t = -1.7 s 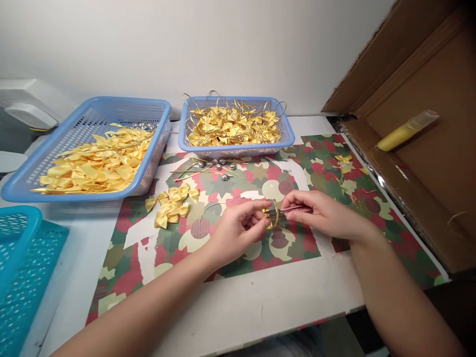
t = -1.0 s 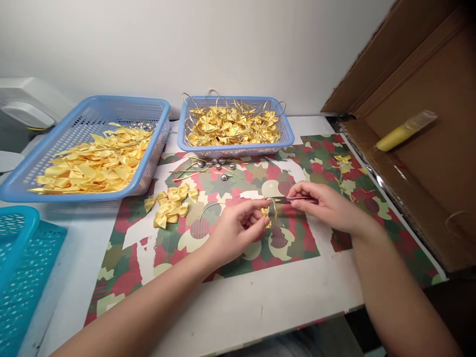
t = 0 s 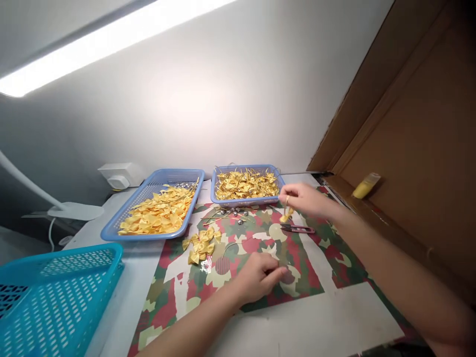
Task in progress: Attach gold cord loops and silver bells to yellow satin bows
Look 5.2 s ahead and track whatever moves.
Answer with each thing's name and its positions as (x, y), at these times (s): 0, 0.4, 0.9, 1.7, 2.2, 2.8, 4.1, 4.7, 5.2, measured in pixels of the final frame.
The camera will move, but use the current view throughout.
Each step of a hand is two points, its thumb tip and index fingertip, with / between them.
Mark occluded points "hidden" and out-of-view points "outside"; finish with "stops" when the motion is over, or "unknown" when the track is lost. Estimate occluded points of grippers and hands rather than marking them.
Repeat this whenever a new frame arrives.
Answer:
yellow satin bow with gold cord loop: (286, 215) (245, 179) hidden hidden hidden hidden hidden hidden hidden
left hand: (286, 269)/(273, 282) (286, 278)/(291, 282) (290, 294)/(290, 291) (289, 297)/(291, 298) (258, 239)/(251, 231) (260, 238)/(258, 255) (255, 234)/(252, 252) (259, 233)/(264, 234) (264, 239)/(266, 239)
right hand: (278, 199)/(286, 205) (238, 173)/(241, 178) (238, 186)/(239, 184) (227, 251)/(231, 251) (255, 225)/(260, 231) (263, 233)/(259, 226) (263, 233)/(264, 237) stops

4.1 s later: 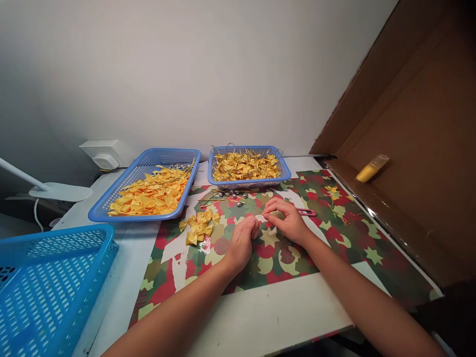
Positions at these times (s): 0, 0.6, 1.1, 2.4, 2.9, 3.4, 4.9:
left hand: (255, 215)/(252, 233) (259, 215)/(264, 216) (264, 221)/(266, 221) (264, 217)/(261, 222) (263, 215)/(259, 219) (263, 216)/(257, 220) (260, 223)/(262, 225)

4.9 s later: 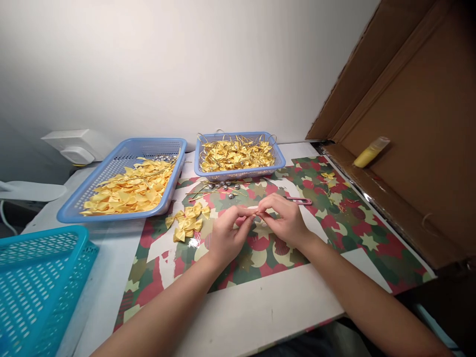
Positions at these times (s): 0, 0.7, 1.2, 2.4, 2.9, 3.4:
left hand: (252, 216)/(254, 218) (252, 214)/(252, 217) (252, 215)/(253, 218) (251, 206)/(251, 215) (248, 205)/(249, 205) (257, 212)/(251, 209)

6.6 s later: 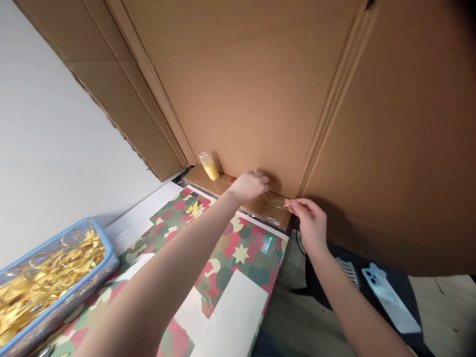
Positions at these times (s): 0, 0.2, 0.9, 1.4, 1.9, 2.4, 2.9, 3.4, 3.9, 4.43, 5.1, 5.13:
loose strand of yellow thread: (269, 197) (266, 187) (257, 185) (254, 185) (254, 186) (253, 186) (255, 188) (259, 191) (260, 193) (260, 194) (253, 197) (252, 197)
left hand: (261, 189)/(262, 195) (261, 185)/(262, 186) (250, 180)/(250, 184) (248, 183)/(249, 187) (247, 184)/(248, 187) (247, 184)/(248, 188) (245, 181)/(244, 190) (242, 189)/(244, 185) (255, 194)/(255, 195) (256, 194)/(256, 195) (216, 259)/(216, 267) (210, 273)/(211, 282)
right hand: (293, 201)/(292, 203) (281, 195)/(280, 197) (269, 189)/(265, 192) (267, 189)/(262, 193) (267, 190)/(263, 195) (267, 191)/(262, 195) (275, 197)/(273, 197) (276, 207)/(274, 208) stops

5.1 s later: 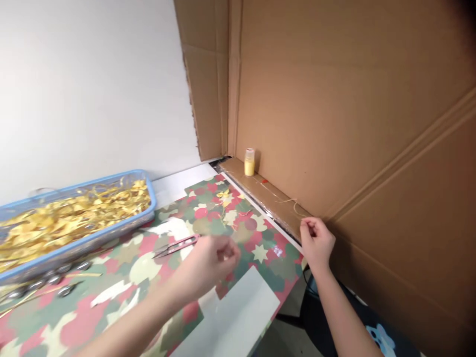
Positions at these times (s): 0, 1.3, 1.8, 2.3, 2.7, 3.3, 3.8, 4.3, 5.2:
spool of yellow thread: (250, 163) (250, 163) (250, 163) (250, 163) (250, 163) (242, 152) outside hidden hidden
left hand: (236, 257)/(235, 265) (225, 251)/(229, 252) (275, 204)/(278, 204) (274, 206)/(276, 208) (272, 201)/(274, 190) (248, 149)/(244, 149) unknown
right hand: (302, 223)/(300, 224) (299, 209)/(299, 212) (306, 210)/(303, 214) (307, 210)/(302, 214) (306, 211)/(302, 215) (304, 214)/(300, 216) outside unknown

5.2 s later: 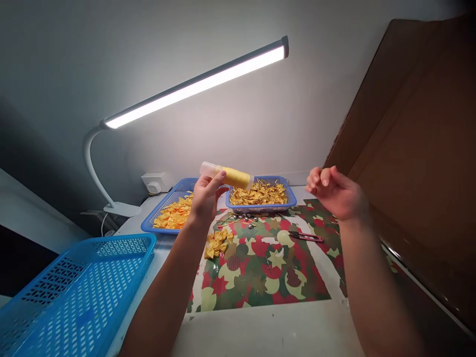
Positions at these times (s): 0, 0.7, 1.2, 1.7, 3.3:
spool of yellow thread: (228, 176) (204, 176) (217, 179) (237, 183) (181, 185)
left hand: (227, 172)/(223, 172) (203, 170)/(200, 174) (216, 172)/(214, 174) (232, 174)/(231, 175) (174, 173)/(180, 182)
right hand: (325, 166)/(324, 189) (361, 163)/(360, 177) (340, 179)/(344, 196) (258, 196)/(260, 201) (458, 152)/(451, 188)

